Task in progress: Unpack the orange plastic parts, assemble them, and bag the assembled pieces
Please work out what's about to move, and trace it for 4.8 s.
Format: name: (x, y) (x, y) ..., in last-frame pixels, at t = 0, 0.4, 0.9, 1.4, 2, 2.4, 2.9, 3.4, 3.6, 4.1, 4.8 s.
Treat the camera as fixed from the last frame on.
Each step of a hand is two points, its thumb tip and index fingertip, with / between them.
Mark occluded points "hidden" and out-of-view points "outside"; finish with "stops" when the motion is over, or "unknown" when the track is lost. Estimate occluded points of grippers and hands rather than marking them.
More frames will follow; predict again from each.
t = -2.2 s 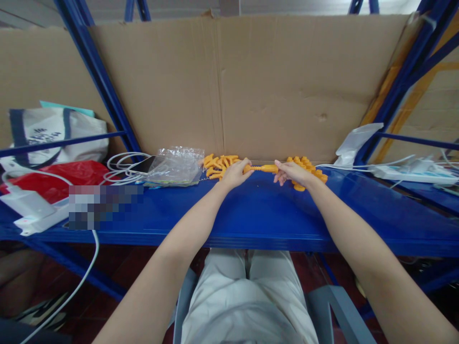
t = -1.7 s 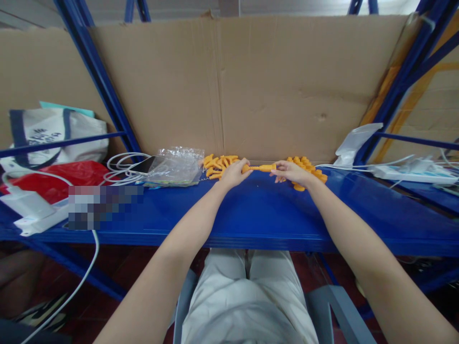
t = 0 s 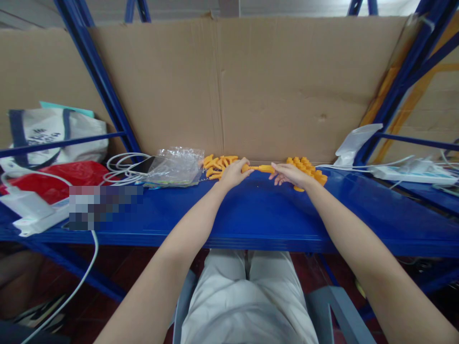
orange corkscrew with sleeve: (262, 168) (261, 169) (271, 161) (268, 169) stops
orange T-shaped corkscrew handle: hidden hidden (243, 171) (243, 172) (246, 173) (244, 179) (245, 179) (247, 178) (247, 182) (247, 182) (250, 178)
left hand: (251, 170)/(249, 167) (251, 170)/(249, 167) (241, 175)/(242, 168) (239, 178)/(239, 177) (242, 171)/(242, 169) (243, 164)/(240, 166) (246, 174)/(245, 169) (246, 183)/(251, 179) (247, 183)/(249, 178) (243, 184)/(239, 185) (247, 180)/(247, 177)
right hand: (268, 163)/(270, 173) (266, 167)/(269, 171) (274, 165)/(275, 158) (272, 170)/(271, 167) (277, 172)/(274, 167) (279, 171)/(278, 168) (272, 180)/(270, 174) (270, 185)/(270, 181) (269, 184)/(270, 181) (276, 179)/(272, 175) (273, 178)/(268, 173)

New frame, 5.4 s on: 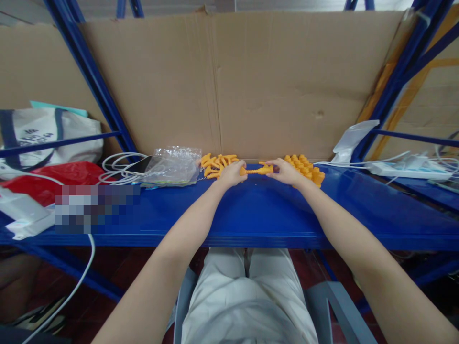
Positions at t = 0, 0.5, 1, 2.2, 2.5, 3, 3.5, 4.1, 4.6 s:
right hand: (267, 173)/(262, 164) (267, 159)/(267, 167) (266, 165)/(270, 170) (267, 160)/(266, 170) (268, 170)/(265, 166) (266, 170)/(265, 169) (266, 161)/(271, 174) (264, 167)/(266, 171) (265, 165)/(269, 173)

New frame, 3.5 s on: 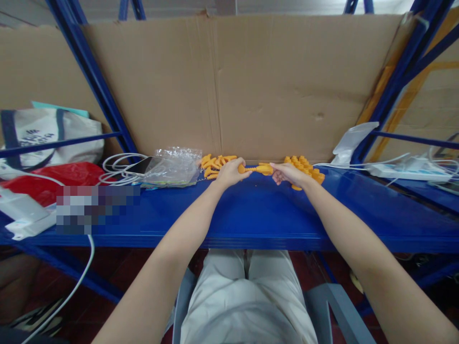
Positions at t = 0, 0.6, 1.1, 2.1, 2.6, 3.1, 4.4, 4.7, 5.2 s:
orange T-shaped corkscrew handle: (247, 169) (247, 169) (247, 169) (247, 167) (259, 159) (264, 164) stops
orange plastic sleeve: (265, 169) (264, 169) (264, 169) (264, 167) (274, 161) (272, 168) (272, 170) hidden hidden
left hand: (249, 172)/(244, 168) (249, 172)/(244, 167) (249, 172)/(245, 167) (249, 170)/(246, 164) (232, 165)/(229, 154) (229, 174)/(229, 168) (230, 176)/(236, 173) (229, 176)/(234, 175) (228, 176)/(234, 176)
right hand: (266, 162)/(271, 175) (264, 168)/(266, 172) (265, 166)/(269, 174) (267, 161)/(270, 172) (271, 159)/(274, 160) (271, 170)/(272, 165) (272, 177)/(265, 168) (270, 178)/(264, 167) (268, 178)/(261, 171)

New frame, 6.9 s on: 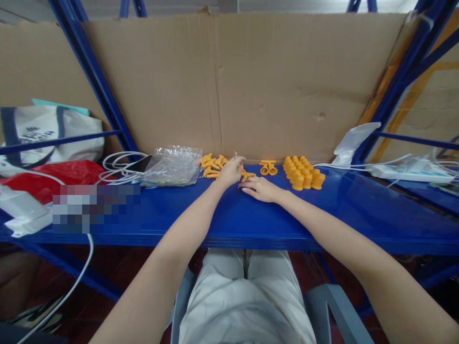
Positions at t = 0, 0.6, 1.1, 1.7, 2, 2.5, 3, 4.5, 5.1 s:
orange T-shaped corkscrew handle: (239, 165) (241, 168) (240, 170) (251, 170) (260, 182) (256, 184) (252, 184) (249, 175) (248, 173)
orange plastic sleeve: hidden hidden hidden hidden hidden (277, 180) (279, 178) (269, 173) (264, 172)
left hand: (238, 167)/(246, 161) (243, 168)/(249, 165) (240, 170)/(243, 170) (249, 176)/(257, 174) (254, 184)/(259, 187) (257, 184)/(251, 182) (249, 186)/(247, 186) (247, 180)/(248, 173) (241, 177)/(243, 170)
right hand: (242, 189)/(236, 188) (241, 191)/(237, 190) (277, 161)/(279, 167) (292, 171)/(297, 169) unknown

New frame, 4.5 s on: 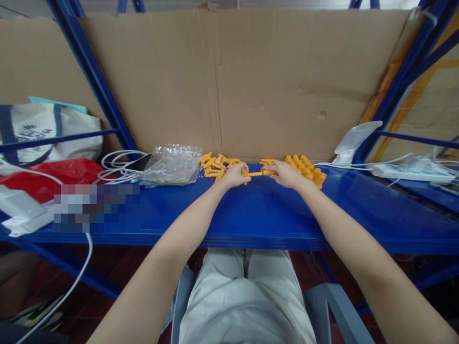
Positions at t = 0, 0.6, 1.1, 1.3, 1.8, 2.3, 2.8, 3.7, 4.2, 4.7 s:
left hand: (247, 179)/(248, 172) (242, 177)/(243, 169) (243, 175)/(243, 168) (244, 175)/(244, 168) (245, 174)/(243, 165) (245, 174)/(242, 165) (245, 173)/(243, 165) (248, 173)/(249, 166) (252, 173)/(250, 166) (254, 172)/(250, 166)
right hand: (270, 174)/(260, 170) (264, 176)/(262, 166) (264, 166)/(265, 168) (265, 165)/(264, 170) (264, 165)/(263, 171) (264, 170)/(263, 163) (262, 168)/(266, 171) (270, 160)/(269, 169) stops

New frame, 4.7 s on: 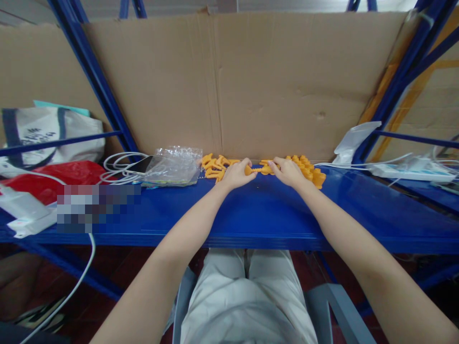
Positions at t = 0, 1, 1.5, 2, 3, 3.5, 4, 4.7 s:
orange T-shaped corkscrew handle: (251, 170) (254, 170) (255, 171) (255, 171) (260, 166) (253, 166) stops
left hand: (254, 173)/(251, 167) (254, 173)/(253, 166) (255, 173)/(255, 165) (256, 173)/(254, 165) (240, 179)/(243, 177) (239, 176)/(244, 173) (242, 178)/(247, 174) (244, 178)/(246, 177)

